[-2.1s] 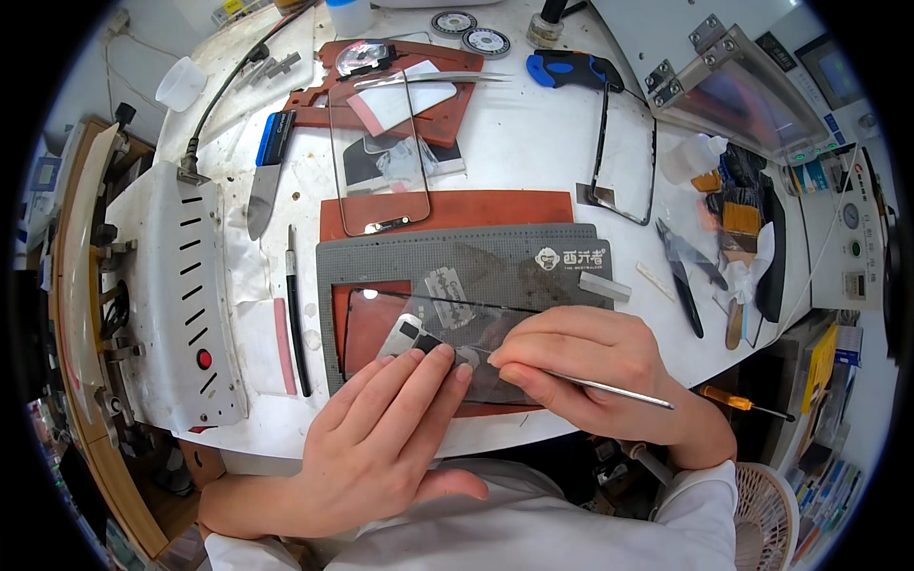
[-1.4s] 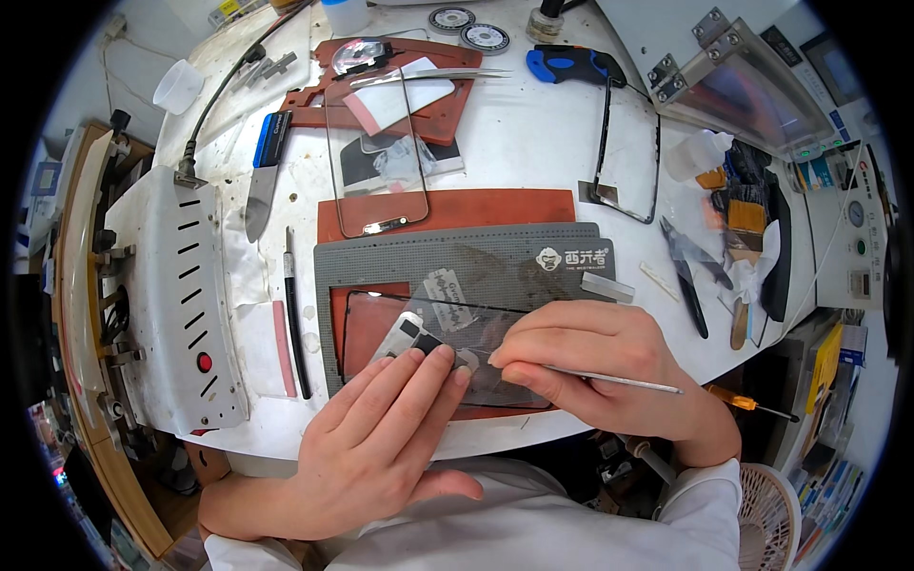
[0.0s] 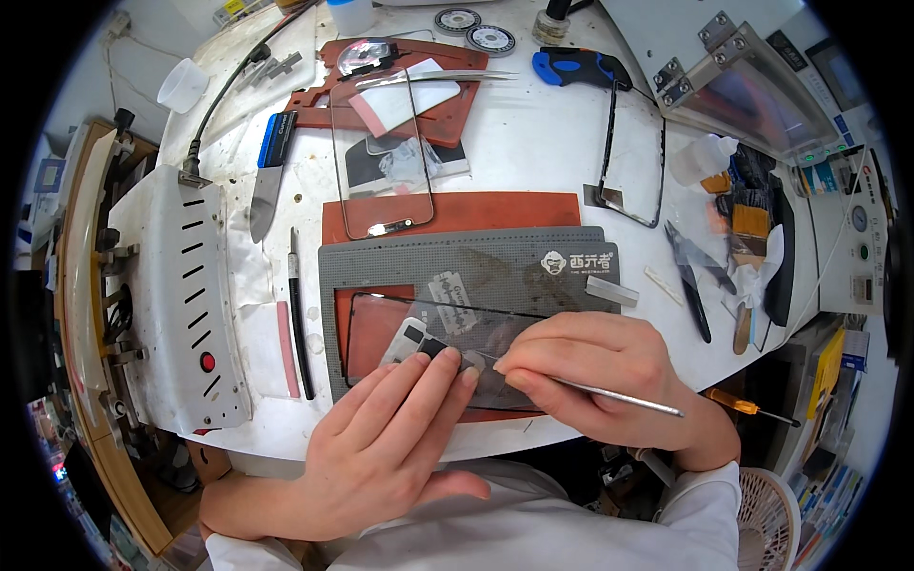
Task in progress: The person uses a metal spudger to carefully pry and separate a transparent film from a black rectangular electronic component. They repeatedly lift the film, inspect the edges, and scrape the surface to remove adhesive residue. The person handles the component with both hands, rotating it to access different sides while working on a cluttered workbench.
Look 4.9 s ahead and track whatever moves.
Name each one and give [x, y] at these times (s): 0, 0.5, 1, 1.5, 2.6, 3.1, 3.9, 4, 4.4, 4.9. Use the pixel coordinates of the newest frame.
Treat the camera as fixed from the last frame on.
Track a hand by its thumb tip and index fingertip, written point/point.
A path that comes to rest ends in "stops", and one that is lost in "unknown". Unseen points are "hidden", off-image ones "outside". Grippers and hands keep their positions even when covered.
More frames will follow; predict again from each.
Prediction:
black phone display panel: [438, 365] [441, 366] [442, 366] [442, 365] [443, 412] [443, 411] [464, 416] [464, 416] [463, 416] [485, 417]
metal tweezers: [586, 387] [586, 390] [589, 392] [591, 392] [581, 369] [584, 371] [575, 365] [575, 365] [578, 369] [562, 361]
transparent plastic film: [463, 334] [464, 332] [465, 332] [466, 332] [464, 392] [464, 392] [473, 389] [472, 389] [473, 390] [484, 388]
right hand: [520, 384]/[514, 365] [518, 381]/[510, 365] [523, 387]/[517, 365] [530, 384]/[523, 368] [516, 364]/[510, 347] [522, 365]/[516, 349] [507, 356]/[501, 341] unknown

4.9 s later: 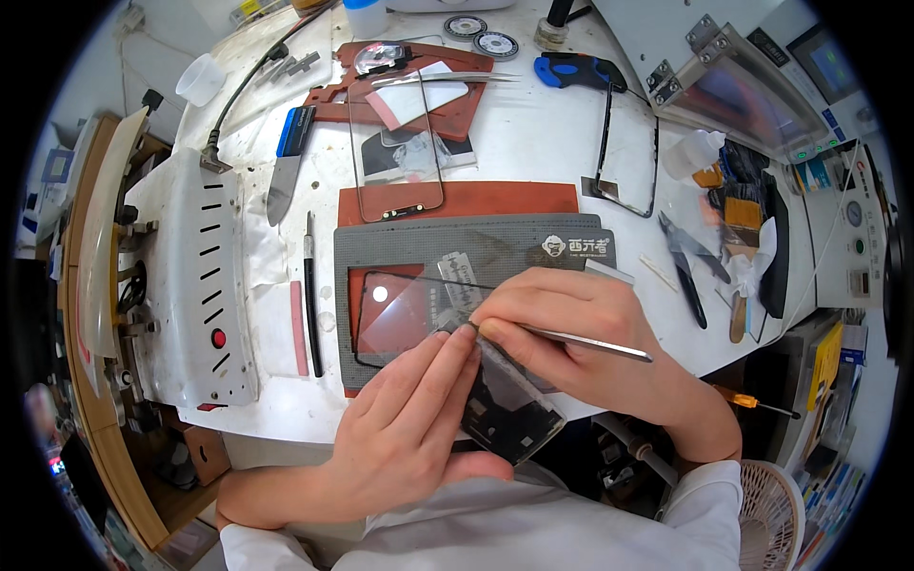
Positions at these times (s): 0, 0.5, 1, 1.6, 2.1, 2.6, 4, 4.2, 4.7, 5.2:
metal tweezers: [563, 337] [565, 337] [568, 342] [568, 336] [571, 301] [566, 340] [561, 355] stops
right hand: [496, 333]/[490, 317] [498, 335]/[491, 317] [502, 338]/[495, 320] [502, 336]/[495, 319] [506, 314]/[499, 308] [505, 339]/[496, 321] stops

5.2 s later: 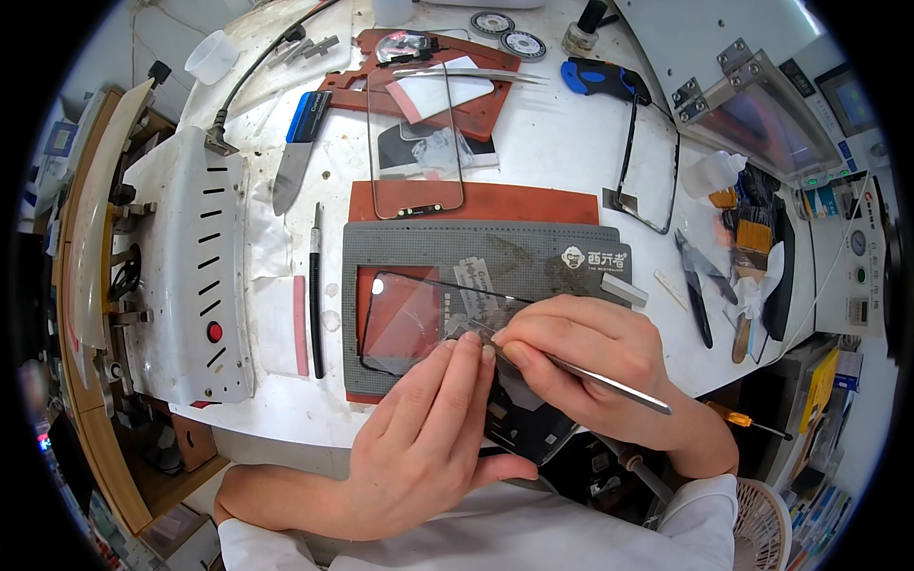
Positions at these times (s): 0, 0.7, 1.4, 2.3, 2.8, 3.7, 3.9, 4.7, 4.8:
black phone display panel: [510, 403] [507, 401] [482, 379] [475, 374] [473, 372] [442, 350] stops
metal tweezers: [578, 371] [589, 380] [581, 366] [584, 370] [602, 384] [599, 367] [599, 366] [624, 383] [626, 385]
transparent plastic film: [501, 370] [503, 368] [479, 346] [470, 334] [472, 331] [447, 314] [447, 312] stops
left hand: [534, 465]/[474, 360] [534, 466]/[472, 361] [522, 439]/[456, 341] [514, 464]/[470, 359] [518, 457]/[465, 361] [514, 457]/[474, 349] stops
right hand: [516, 350]/[513, 339] [529, 367]/[525, 348] [518, 350]/[514, 333] [520, 356]/[515, 335] [541, 372]/[539, 352] [535, 357]/[533, 337] [535, 356]/[531, 338] [564, 374]/[563, 357] [567, 376]/[566, 359]

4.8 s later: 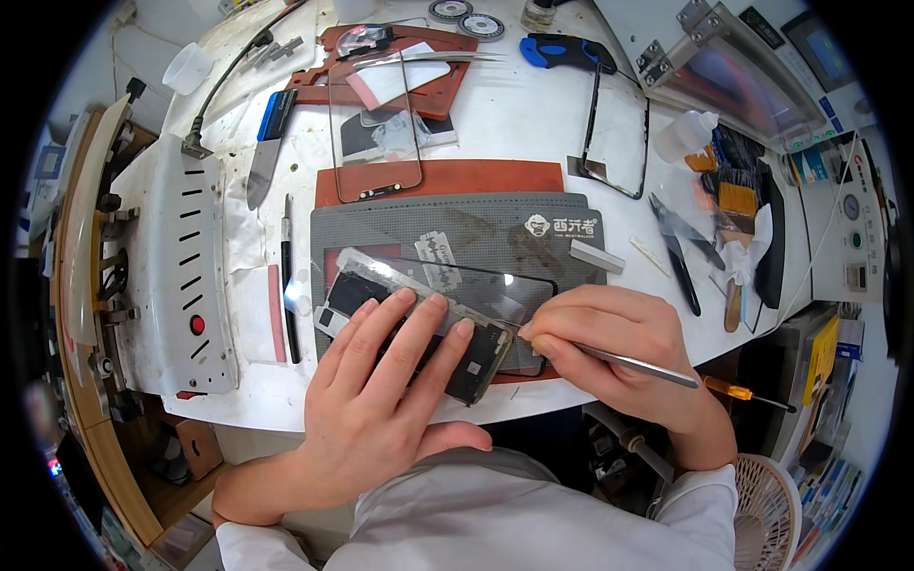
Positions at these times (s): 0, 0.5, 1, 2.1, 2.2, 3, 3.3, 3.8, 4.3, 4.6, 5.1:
black phone display panel: [417, 327] [415, 327] [414, 328] [406, 339] [406, 339] [408, 349] [408, 348] [399, 334] [384, 342] [367, 346] [412, 446]
metal tweezers: [604, 355] [612, 361] [612, 366] [601, 346] [601, 346] [600, 354] [597, 358] [601, 356] [600, 305] [610, 279] [610, 279]
transparent plastic film: [424, 291] [424, 291] [423, 292] [410, 296] [410, 296] [406, 305] [406, 305] [390, 293] [384, 301] [371, 306] [394, 426]
left hand: [492, 443]/[450, 332] [492, 441]/[451, 333] [490, 441]/[449, 335] [497, 445]/[453, 339] [497, 445]/[453, 338] [505, 442]/[457, 339] [508, 440]/[456, 338] [498, 419]/[434, 317] [429, 390]/[432, 342] [395, 377]/[409, 362] [436, 500]/[419, 491]
right hand: [541, 349]/[538, 331] [555, 356]/[549, 339] [559, 356]/[551, 343] [545, 341]/[541, 325] [545, 341]/[541, 325] [545, 338]/[539, 325] [542, 342]/[538, 326] [546, 338]/[541, 326] [579, 272]/[577, 235] [555, 340]/[542, 308] [454, 452]/[443, 417]

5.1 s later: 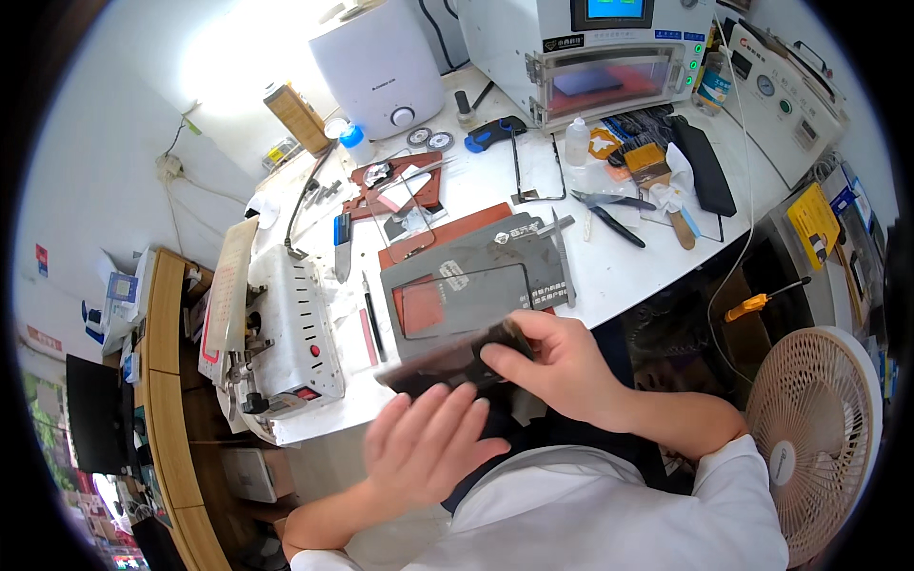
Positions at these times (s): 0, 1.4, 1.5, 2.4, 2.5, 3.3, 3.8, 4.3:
black phone display panel: [457, 367] [515, 390] [515, 384] [507, 364] [509, 362] [518, 356] stops
transparent plastic film: [443, 353] [472, 422] [472, 419] [461, 393] [460, 394] [465, 383] [469, 379] [472, 374]
left hand: [488, 424]/[463, 389] [407, 379]/[433, 354] [398, 380]/[430, 355] [439, 390]/[430, 335] [439, 391]/[434, 340] [437, 384]/[432, 340] [460, 394]/[439, 338] [462, 393]/[424, 333]
right hand: [483, 363]/[474, 350] [511, 338]/[496, 317] [510, 333]/[494, 317] [495, 368]/[497, 316] [499, 366]/[501, 315] [512, 350]/[514, 309] [507, 356]/[509, 314] [508, 357]/[515, 316]

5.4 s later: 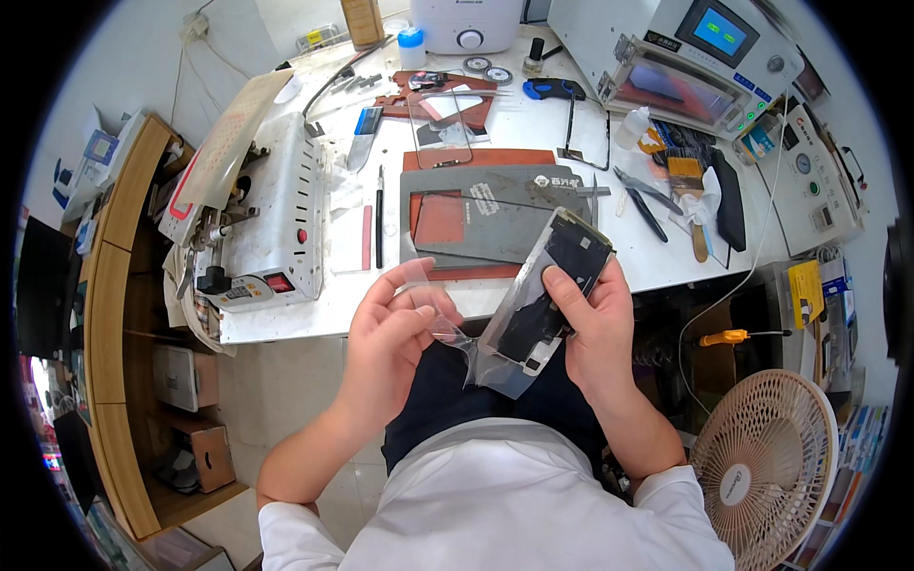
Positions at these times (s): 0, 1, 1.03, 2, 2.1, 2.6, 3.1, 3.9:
black phone display panel: [547, 291] [578, 326] [577, 325] [549, 326] [527, 341] [518, 357] [514, 351] [515, 349]
transparent plastic film: [460, 331] [455, 311] [454, 310] [491, 292] [491, 294] [472, 303] [467, 289] [465, 290]
left hand: [421, 309]/[427, 258] [410, 270]/[424, 234] [412, 267]/[429, 233] [480, 318]/[458, 239] [483, 326]/[462, 240] [471, 314]/[452, 240] [469, 301]/[440, 230] [467, 296]/[432, 225]
right hand: [549, 272]/[561, 238] [576, 333]/[626, 294] [576, 333]/[627, 294] [609, 332]/[612, 272] [592, 346]/[584, 295] [520, 357]/[514, 331] [518, 351]/[518, 331] [517, 348]/[522, 330]

